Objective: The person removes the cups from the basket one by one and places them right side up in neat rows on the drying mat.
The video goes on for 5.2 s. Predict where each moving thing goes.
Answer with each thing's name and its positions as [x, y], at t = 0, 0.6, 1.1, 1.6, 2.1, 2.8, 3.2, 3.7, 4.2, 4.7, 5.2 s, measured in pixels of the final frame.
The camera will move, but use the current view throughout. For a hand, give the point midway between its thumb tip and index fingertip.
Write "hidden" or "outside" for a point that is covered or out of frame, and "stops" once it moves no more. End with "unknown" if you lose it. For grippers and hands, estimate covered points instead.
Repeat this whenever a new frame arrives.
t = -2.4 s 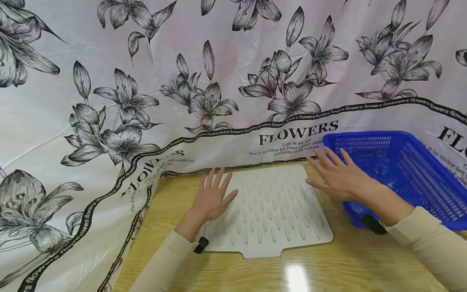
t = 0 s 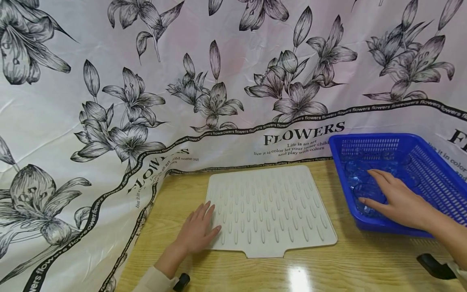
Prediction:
clear blue glass cup: [369, 200] [369, 200] [369, 200] [368, 199] [368, 198] [369, 195] [372, 191] [371, 187] [369, 184] [369, 180] [367, 177]
right hand: [364, 183] [367, 186] [368, 188] [370, 192] [368, 193] [368, 189] [370, 185] [368, 181] [366, 178] [366, 175] [365, 171]

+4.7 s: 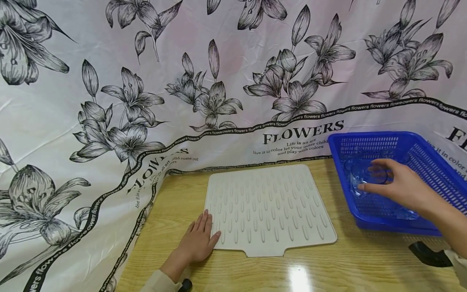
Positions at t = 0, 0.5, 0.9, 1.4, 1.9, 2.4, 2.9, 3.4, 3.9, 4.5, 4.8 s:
clear blue glass cup: [369, 178] [366, 175] [359, 170] [348, 168] [336, 166] [327, 163] [314, 160] [303, 159] [291, 161] [280, 163] [274, 165]
right hand: [365, 173] [364, 169] [356, 164] [345, 161] [334, 159] [326, 157] [312, 154] [302, 154] [291, 155] [281, 159] [274, 161]

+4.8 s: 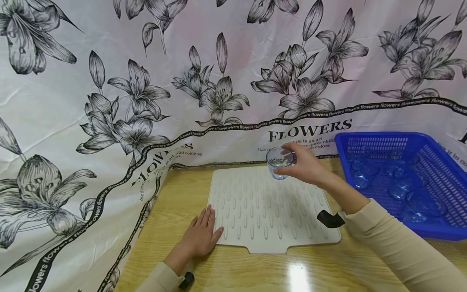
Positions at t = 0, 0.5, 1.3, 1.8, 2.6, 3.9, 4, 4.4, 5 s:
clear blue glass cup: [279, 163] [268, 167] [257, 173] [253, 175] [244, 176] [238, 177] [236, 177] stops
right hand: [280, 159] [269, 163] [258, 169] [255, 170] [247, 171] [241, 171] stops

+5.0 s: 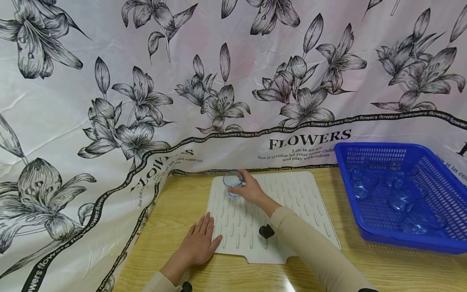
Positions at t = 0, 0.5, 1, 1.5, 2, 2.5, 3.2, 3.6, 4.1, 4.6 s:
right hand: [237, 178] [239, 179] [245, 181] [252, 184] [261, 187] [268, 191] [283, 193] [298, 193] [314, 194] [331, 196]

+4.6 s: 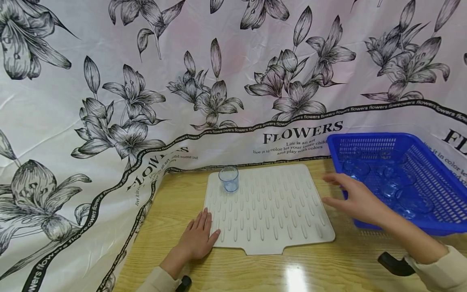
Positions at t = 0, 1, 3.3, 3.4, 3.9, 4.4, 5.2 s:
right hand: [323, 187] [374, 181] unknown

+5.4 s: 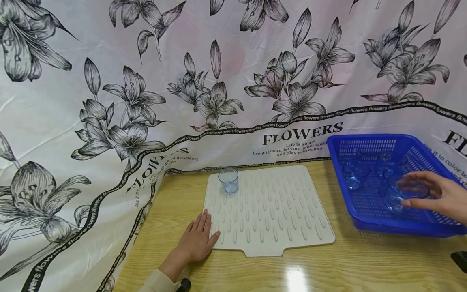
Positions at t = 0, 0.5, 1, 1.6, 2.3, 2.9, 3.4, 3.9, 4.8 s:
clear blue glass cup: [405, 195] [399, 187] [390, 183] [379, 181] [362, 179] [347, 178] [337, 176] [323, 175] [301, 173]
right hand: [400, 187] [396, 178] [387, 174] [376, 172] [359, 171] [346, 172] [335, 171] [323, 169] [302, 168]

